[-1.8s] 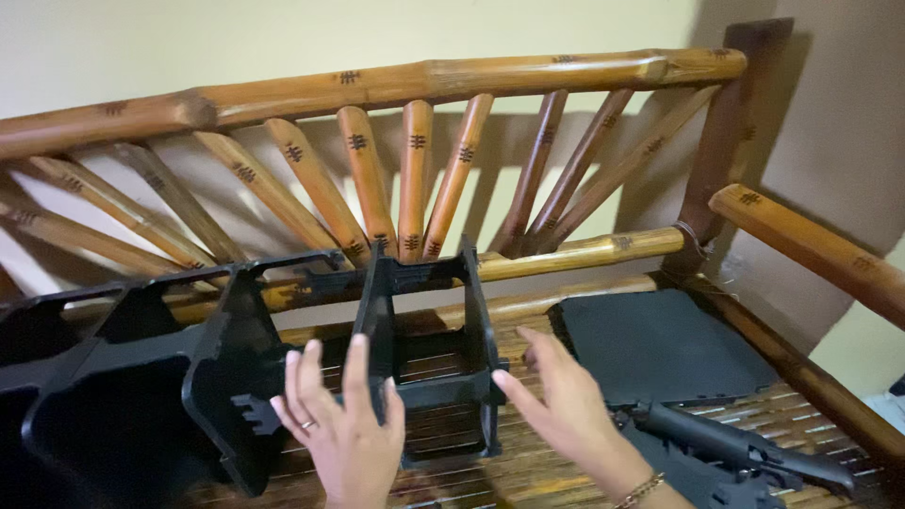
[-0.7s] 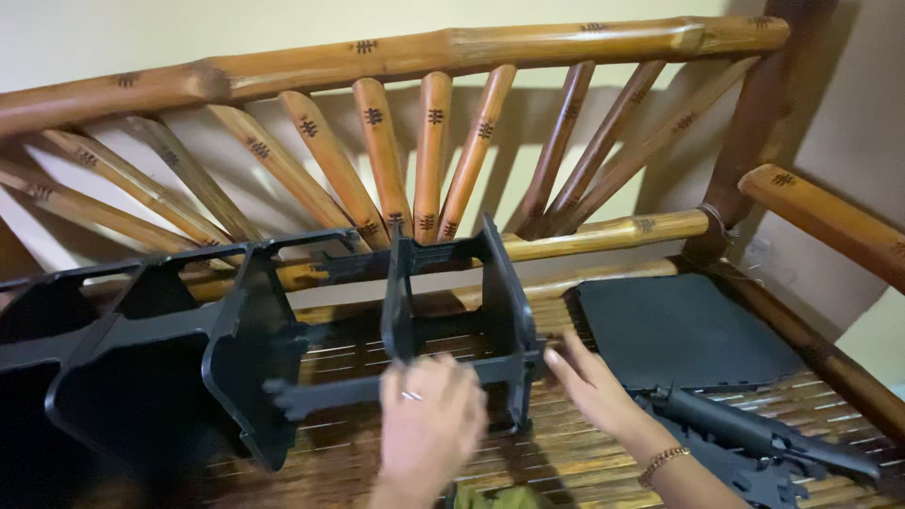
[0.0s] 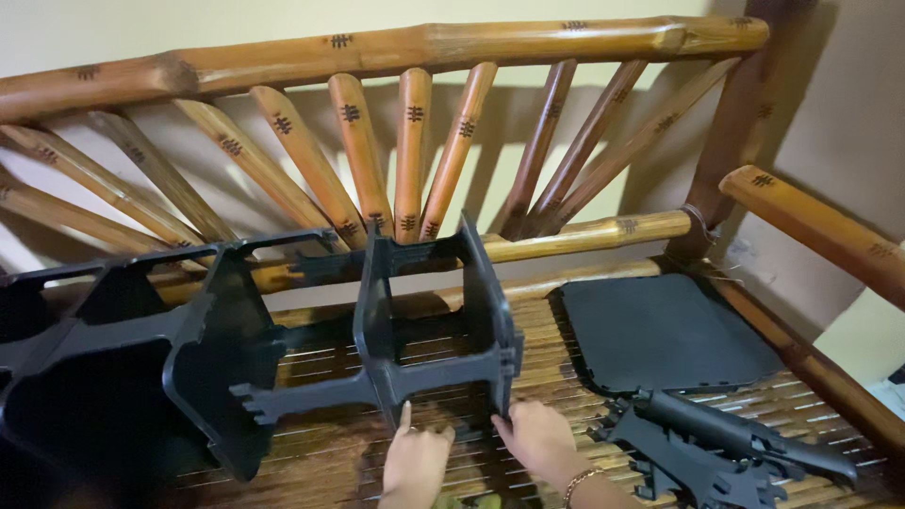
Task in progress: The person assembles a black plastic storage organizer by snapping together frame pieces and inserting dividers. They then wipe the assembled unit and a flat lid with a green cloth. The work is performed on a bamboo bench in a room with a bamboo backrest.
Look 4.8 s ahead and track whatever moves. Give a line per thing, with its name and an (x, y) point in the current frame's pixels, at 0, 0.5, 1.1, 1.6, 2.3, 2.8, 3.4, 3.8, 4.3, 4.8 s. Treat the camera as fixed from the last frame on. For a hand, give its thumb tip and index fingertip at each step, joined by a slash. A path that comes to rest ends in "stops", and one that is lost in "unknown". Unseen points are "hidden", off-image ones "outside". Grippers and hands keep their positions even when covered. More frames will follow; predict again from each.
black plastic end panel: (486, 314) (501, 298) (510, 347) (494, 327) (517, 322) (511, 322) (511, 300) (508, 294) (503, 302) (520, 308)
black plastic square divider panel: (373, 318) (385, 314) (399, 326) (385, 325) (394, 316) (397, 339) (397, 300) (395, 296) (390, 304) (386, 313)
curved black corner connector: (427, 327) (443, 376) (475, 478) (463, 478) (473, 458) (468, 447) (491, 394) (491, 387) (486, 397) (479, 409)
curved black corner connector: hidden (480, 420) (470, 387) (470, 383) (467, 358) (464, 346) (450, 210) (446, 206) (441, 213) (437, 221)
flat black notched connector: (445, 372) (451, 322) (445, 266) (432, 267) (439, 255) (436, 249) (438, 254) (434, 251) (433, 260) (433, 270)
flat black notched connector: (304, 397) (314, 358) (332, 284) (321, 287) (331, 272) (329, 264) (349, 269) (347, 266) (340, 276) (337, 284)
left hand: (433, 445)/(444, 439) (441, 433)/(451, 428) (442, 416)/(432, 367) (417, 404)/(428, 371) (427, 385)/(422, 348) (426, 436)/(398, 445) (491, 420)/(443, 383) (449, 421)/(447, 374) (437, 430)/(437, 392) (425, 439)/(418, 400)
right hand: (495, 419)/(520, 430) (516, 392)/(532, 391) (504, 362)/(534, 352) (509, 402)/(489, 337) (539, 374)/(536, 329) (522, 439)/(532, 437) (531, 363)/(546, 315) (534, 399)/(532, 356) (529, 408)/(523, 358) (550, 410)/(547, 356)

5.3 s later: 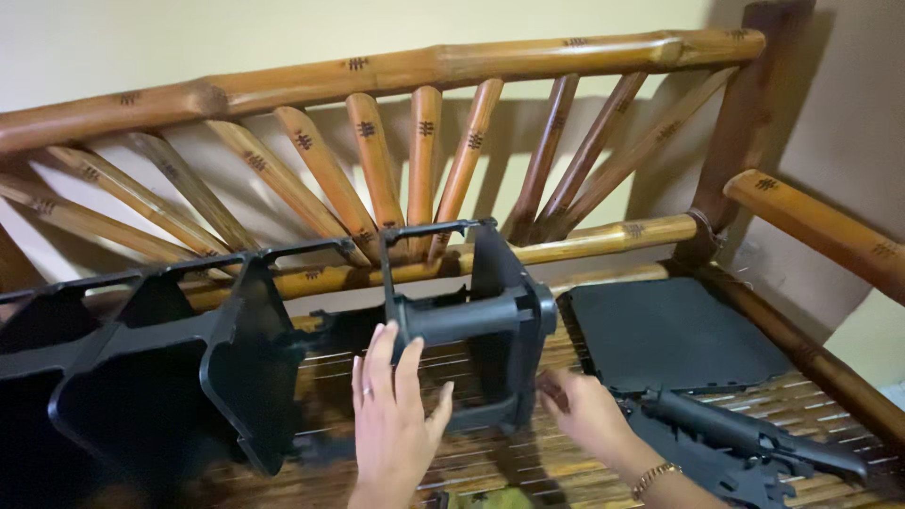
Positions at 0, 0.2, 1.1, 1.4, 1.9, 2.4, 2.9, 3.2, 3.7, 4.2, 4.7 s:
black plastic end panel: (509, 322) (505, 322) (511, 322) (528, 319) (538, 306) (563, 287) (742, 332) (757, 366) (675, 336) stops
black plastic square divider panel: (392, 318) (386, 317) (395, 329) (379, 331) (415, 331) (422, 331) (373, 320) (388, 315) (414, 315) (418, 314) (420, 321)
flat black notched connector: (474, 416) (477, 416) (473, 404) (462, 396) (493, 400) (499, 398) (454, 397) (468, 392) (493, 405) (473, 406) (476, 400)
curved black corner connector: (460, 320) (449, 324) (448, 263) (415, 255) (450, 252) (460, 256) (425, 258) (448, 258) (484, 266) (482, 262) (477, 254)
curved black corner connector: (431, 228) (431, 229) (434, 234) (439, 232) (447, 230) (456, 230) (413, 237) (425, 238) (454, 242) (450, 239) (457, 234)
flat black notched connector: (436, 298) (431, 299) (447, 325) (447, 329) (483, 321) (494, 320) (429, 331) (433, 333) (454, 333) (458, 330) (465, 327)
flat black notched connector: (348, 322) (347, 317) (344, 339) (325, 344) (355, 341) (363, 336) (338, 343) (353, 342) (371, 335) stops
flat black notched connector: (325, 448) (325, 440) (324, 439) (307, 443) (338, 435) (346, 434) (300, 437) (316, 430) (339, 427) (343, 430) (339, 420)
left hand: (446, 389)/(414, 344) (450, 399)/(435, 368) (445, 437)/(417, 376) (430, 435)/(399, 381) (456, 432)/(426, 378) (465, 432)/(431, 380) (421, 432)/(391, 372) (434, 427)/(406, 373) (457, 434)/(435, 369) (473, 435)/(442, 376) (451, 450)/(434, 365)
right hand: (538, 397)/(548, 390) (534, 405)/(545, 380) (519, 417)/(522, 359) (544, 422)/(546, 362) (567, 374)/(558, 342) (575, 363)/(558, 330) (828, 339)/(841, 319) (855, 379)/(849, 376) (649, 360)/(685, 326) (505, 426)/(489, 384) (499, 423)/(477, 377)

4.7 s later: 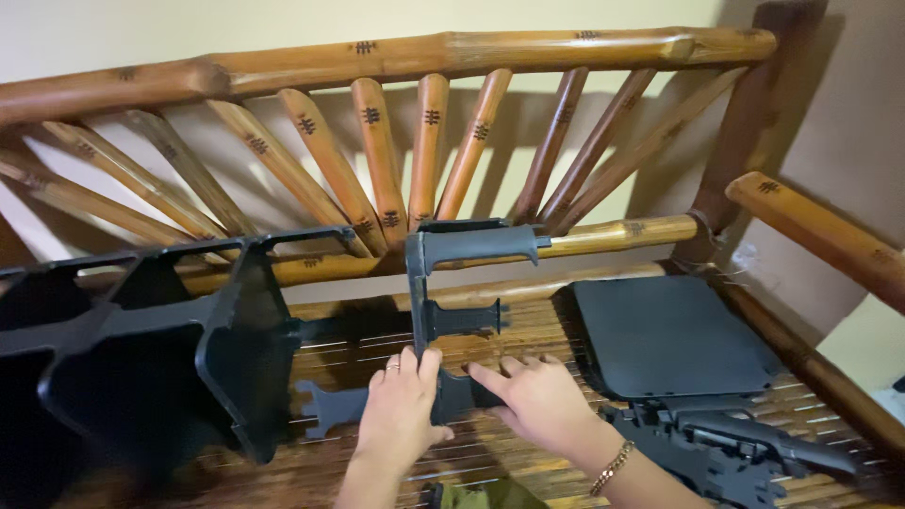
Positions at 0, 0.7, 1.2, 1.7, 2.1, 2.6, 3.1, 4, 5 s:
black plastic square divider panel: (420, 311) (418, 313) (433, 313) (432, 313) (455, 316) (387, 322) (488, 330) (433, 313) (494, 362)
flat black notched connector: (474, 392) (475, 388) (488, 392) (490, 391) (512, 395) (656, 430) stops
curved black corner connector: (481, 245) (463, 234) (480, 234) (479, 232) (520, 245) (421, 234) (543, 376) (485, 387) hidden
curved black corner connector: (461, 223) hidden hidden hidden hidden hidden (564, 259) (487, 260) (583, 329)
flat black notched connector: (467, 318) (477, 316) (495, 320) (497, 327) (507, 344) (452, 319) (536, 321) (466, 329) hidden
flat black notched connector: (375, 324) (371, 329) (384, 328) (390, 337) (419, 345) (347, 338) (435, 279) (370, 311) (475, 262)
flat black notched connector: (337, 407) (338, 414) (348, 411) (352, 414) (361, 415) (315, 440) (381, 403) (324, 457) (368, 380)
left hand: (448, 440)/(433, 356) (443, 422)/(430, 357) (454, 428)/(444, 364) (460, 434)/(445, 369) (468, 444)/(463, 372) (440, 432)/(409, 364) (479, 478)/(475, 440) (446, 401)/(457, 332) (481, 493)/(458, 379)
right hand: (497, 415)/(476, 368) (495, 410)/(474, 364) (507, 419)/(490, 365) (524, 419)/(495, 365) (546, 412)/(507, 363) (639, 398)/(659, 346) (528, 399)/(538, 326) (484, 412)/(495, 377) (575, 347)/(572, 310)

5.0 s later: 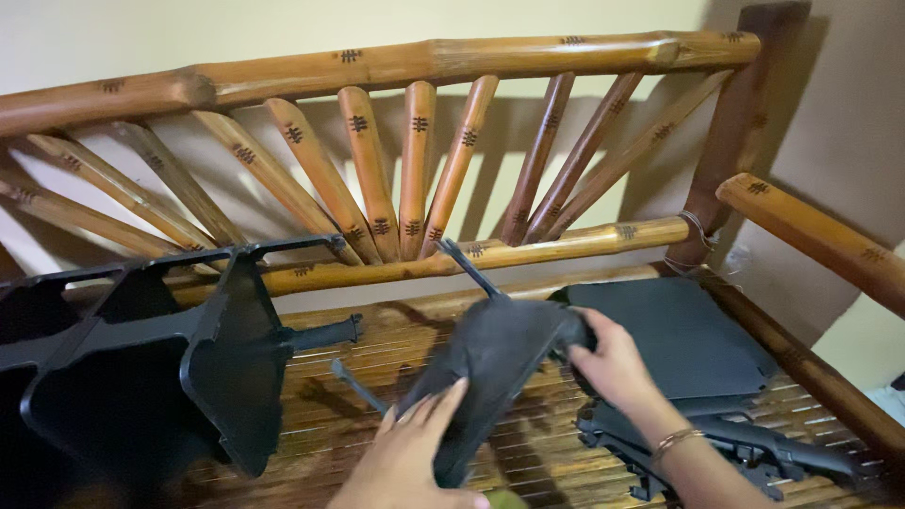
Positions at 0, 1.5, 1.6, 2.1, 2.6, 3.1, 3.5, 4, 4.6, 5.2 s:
black plastic square divider panel: (488, 368) (449, 331) (452, 327) (450, 327) (383, 372) (477, 362) (476, 361) (462, 354) (429, 355) (414, 389)
curved black corner connector: (577, 332) (465, 384) (460, 386) (474, 385) (565, 383) hidden hidden hidden hidden hidden
flat black notched connector: hidden (514, 285) (521, 293) (518, 286) (453, 282) (571, 331) (562, 329) (512, 351) (517, 366) (591, 484)
flat black notched connector: (467, 267) (411, 258) (424, 250) (410, 258) (348, 270) (491, 267) (471, 266) (420, 284) (394, 281) (427, 318)
flat black notched connector: (361, 389) (398, 351) (394, 347) (396, 354) (414, 335) (431, 317) (457, 300) hidden hidden (474, 312)
left hand: (476, 502)/(452, 386) (431, 410)/(430, 374) (426, 408)/(427, 374) (429, 413)/(430, 382) (363, 391)/(346, 407) (413, 432)/(436, 381) (471, 463)/(437, 361) (449, 379)/(435, 382) (409, 376)/(405, 382) (398, 402)/(403, 377)
right hand: (570, 351)/(566, 312) (444, 417)/(463, 354) (438, 415)/(468, 369) (460, 418)/(459, 370) (560, 413)/(563, 372) (559, 336)/(575, 316) (528, 351)/(561, 297) (473, 374)/(519, 297) (499, 396)/(516, 319) (566, 328)/(588, 297)

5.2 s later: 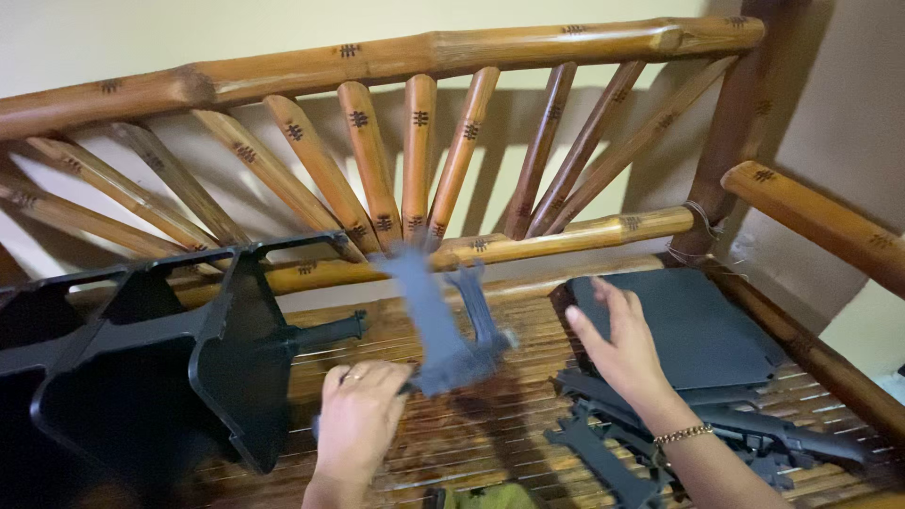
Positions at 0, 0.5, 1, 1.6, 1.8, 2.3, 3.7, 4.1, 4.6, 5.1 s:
black plastic square divider panel: (417, 382) (429, 355) (401, 329) (439, 319) (435, 315) (392, 335) (449, 338) (493, 331) (434, 340) (429, 343)
flat black notched connector: (428, 311) (462, 295) (486, 318) (488, 385) (472, 391) (480, 356) hidden hidden hidden hidden
flat black notched connector: (475, 304) (496, 326) (490, 335) (481, 348) (470, 352) (444, 359) (527, 422) (512, 395) (465, 401) (459, 403)
left hand: (402, 395)/(406, 370) (394, 356)/(343, 358) (436, 359)/(435, 346) (450, 370)/(456, 367) (434, 359)/(441, 367) (379, 346)/(392, 350) (394, 365)/(442, 340) (496, 402)/(470, 392) (451, 364)/(439, 377) (436, 360)/(422, 370)
right hand: (568, 319)/(589, 287) (502, 377)/(504, 374) (493, 419)/(483, 364) (490, 422)/(471, 361) (464, 429)/(462, 362) (476, 386)/(490, 331) (508, 389)/(510, 363) (502, 400)/(491, 403) (496, 433)/(477, 392) (473, 440)/(459, 382)

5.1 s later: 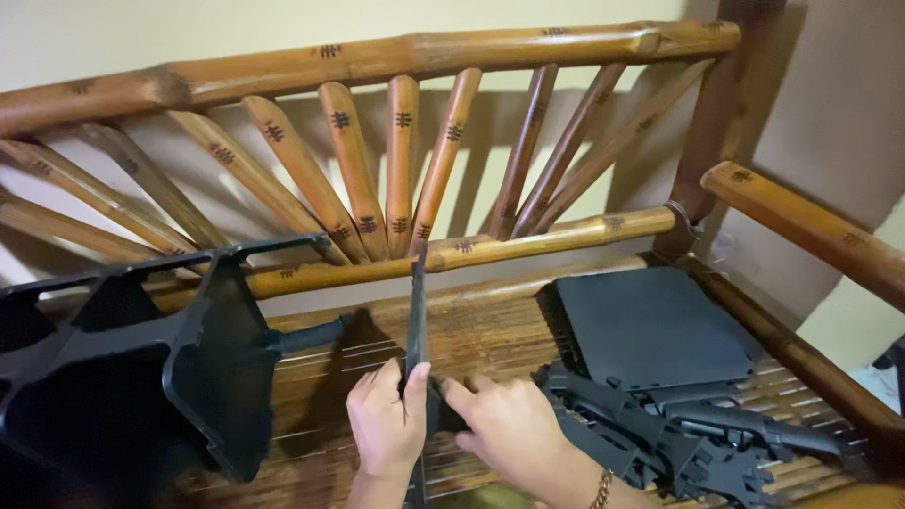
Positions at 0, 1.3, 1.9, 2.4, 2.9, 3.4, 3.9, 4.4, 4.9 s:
black plastic multi-shelf rack: (113, 368) (113, 368) (113, 368) (113, 368) (113, 368) (113, 368) (114, 363) (100, 389) (221, 378)
black plastic square divider panel: (417, 346) (359, 371) (457, 395) (332, 356) (418, 327) (671, 325) (661, 324) stops
green cloth: (481, 499) (485, 472) (521, 298) (485, 463) (503, 466) stops
left hand: (425, 364)/(411, 374) (285, 368)/(305, 366) (380, 371)/(402, 368) (215, 378)/(248, 369) (264, 381)/(295, 373) (240, 416)/(181, 429) (241, 417)/(206, 410) (312, 411)/(287, 387) (413, 468)/(401, 444)
right hand: (461, 444)/(447, 386) (518, 451)/(508, 450) (480, 338)/(486, 320) (512, 472)/(486, 458) (497, 387)/(483, 382) (650, 351)/(642, 353) (623, 334)/(671, 319) (542, 360)/(562, 322) (514, 375)/(516, 323)

